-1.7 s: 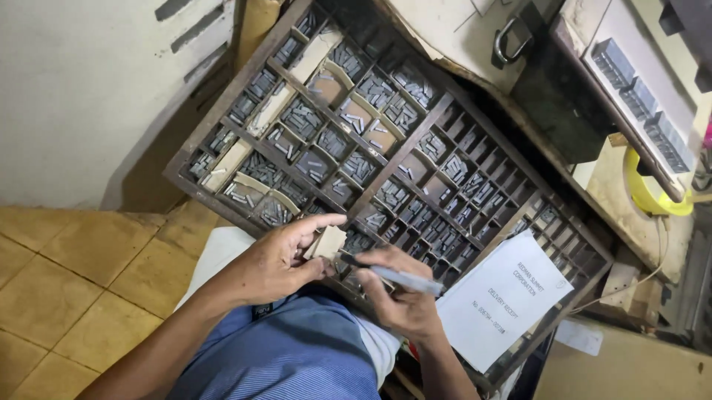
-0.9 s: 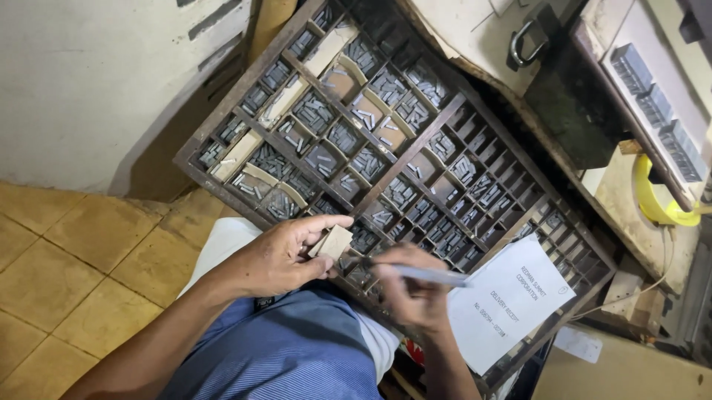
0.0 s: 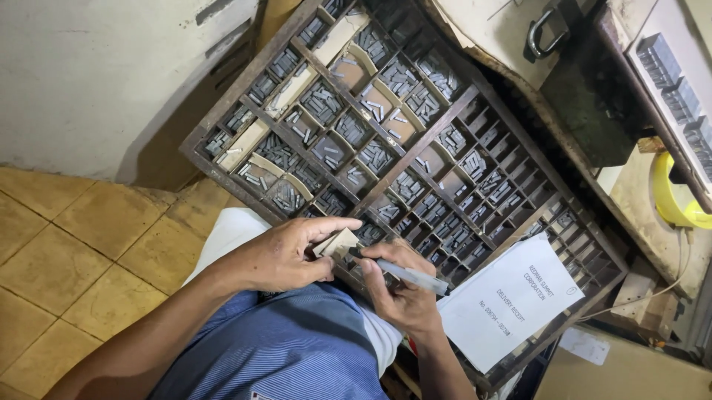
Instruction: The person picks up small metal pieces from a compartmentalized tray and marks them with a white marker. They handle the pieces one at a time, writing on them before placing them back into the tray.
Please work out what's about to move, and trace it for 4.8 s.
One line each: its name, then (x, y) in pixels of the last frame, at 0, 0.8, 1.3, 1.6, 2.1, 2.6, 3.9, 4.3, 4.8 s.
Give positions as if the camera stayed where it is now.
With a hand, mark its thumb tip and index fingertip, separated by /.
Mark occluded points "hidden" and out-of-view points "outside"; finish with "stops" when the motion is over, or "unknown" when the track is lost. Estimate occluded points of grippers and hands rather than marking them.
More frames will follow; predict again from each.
grey utility knife: (403, 273) (401, 273) (390, 242) (373, 226) (550, 64) (427, 273) (437, 253) (378, 230) (544, 55)
small stack of brown cardboard pieces: (339, 244) (338, 243) (341, 248) (331, 239) (333, 208) (339, 224) (342, 228) (344, 229) (321, 208)
left hand: (328, 263)/(365, 222) (335, 265)/(363, 221) (337, 266)/(364, 239) (336, 253)/(344, 226) (336, 232)/(352, 185) (335, 245)/(362, 201) (340, 251)/(358, 205) (340, 248)/(351, 224) (319, 226)/(338, 184)
right hand: (364, 264)/(361, 255) (361, 268)/(353, 267) (362, 246)/(360, 233) (347, 238)/(357, 234) (530, 47)/(506, 60) (384, 265)/(383, 248) (399, 237)/(394, 231) (356, 234)/(360, 237) (526, 40)/(509, 70)

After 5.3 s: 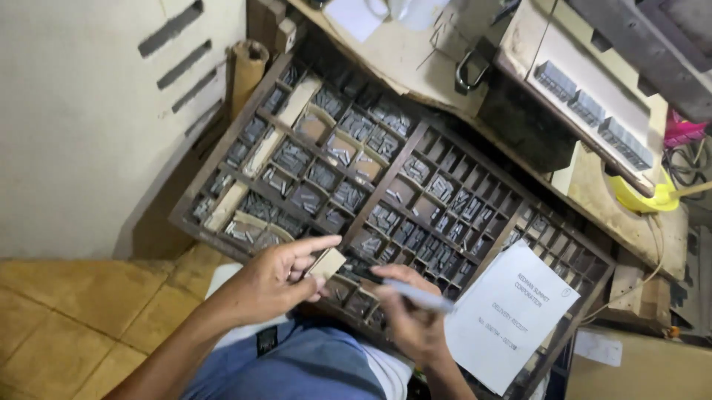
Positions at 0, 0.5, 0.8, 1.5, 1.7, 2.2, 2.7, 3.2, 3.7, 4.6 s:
grey utility knife: (412, 292) (387, 295) (386, 295) (423, 291) (401, 311) (399, 317) (463, 267) (374, 258) (451, 144) (447, 341)
small stack of brown cardboard pieces: (326, 264) (334, 268) (325, 271) (327, 273) (327, 273) (325, 270) (323, 261) (327, 256) (299, 253) (391, 314)
left hand: (324, 281)/(340, 235) (329, 279)/(350, 248) (326, 284)/(340, 246) (325, 289)/(341, 246) (323, 287)/(342, 247) (319, 286)/(341, 247) (318, 277)/(335, 237) (323, 270)/(335, 244) (299, 274)/(307, 227) (387, 331)/(398, 296)
right hand: (381, 288)/(373, 278) (358, 280)/(354, 276) (351, 286)/(347, 281) (401, 286)/(390, 298) (366, 300)/(360, 293) (364, 301)/(358, 303) (440, 253)/(424, 255) (355, 253)/(349, 258) (429, 130)/(406, 158) (439, 325)/(421, 309)

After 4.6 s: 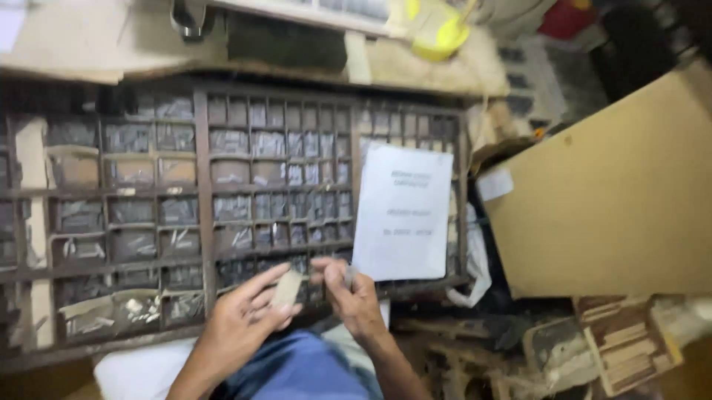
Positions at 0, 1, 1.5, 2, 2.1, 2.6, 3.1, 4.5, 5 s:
grey utility knife: (348, 277) (335, 282) (303, 258) (263, 232) (267, 226) (248, 236) (253, 235) (278, 235) (254, 242)
small stack of brown cardboard pieces: (286, 290) (238, 296) (208, 272) (210, 243) (209, 245) (205, 248) (210, 247) stops
left hand: (286, 309)/(287, 268) (239, 305)/(243, 277) (210, 281)/(204, 270) (212, 254)/(207, 250) (207, 259)/(206, 253) (207, 260)/(204, 256) (212, 259)/(210, 257) (206, 265)/(197, 249) (207, 259)/(203, 246)
right hand: (330, 269)/(312, 265) (304, 280)/(285, 273) (269, 255)/(262, 248) (223, 236)/(222, 234) (229, 231)/(227, 231) (209, 243)/(206, 244) (214, 244)/(210, 243) (243, 234)/(236, 232) (215, 248)/(210, 246)

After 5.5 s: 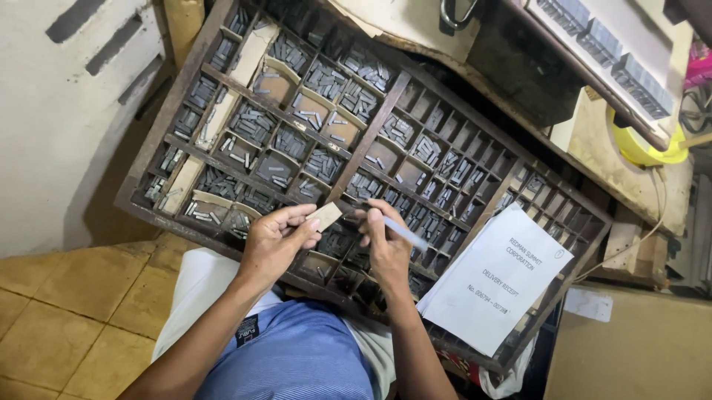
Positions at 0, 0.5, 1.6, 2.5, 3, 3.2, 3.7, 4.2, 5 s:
grey utility knife: (399, 230) (399, 214) (392, 221) (370, 229) (426, 253) (424, 253) (424, 259) (426, 259) (617, 184)
small stack of brown cardboard pieces: (324, 217) (337, 185) (321, 202) (328, 203) (377, 89) outside hidden hidden hidden
left hand: (318, 223)/(315, 207) (288, 223)/(288, 210) (309, 211)/(310, 204) (320, 210)/(318, 204) (355, 99)/(360, 100) outside outside outside (321, 152)/(332, 119)
right hand: (373, 211)/(365, 203) (348, 178)/(348, 178) (355, 205)/(348, 204) (338, 209)/(332, 208) (402, 232)/(393, 230) (400, 231)/(390, 229) (402, 233)/(392, 231) (404, 233)/(396, 229) (593, 186)/(574, 206)

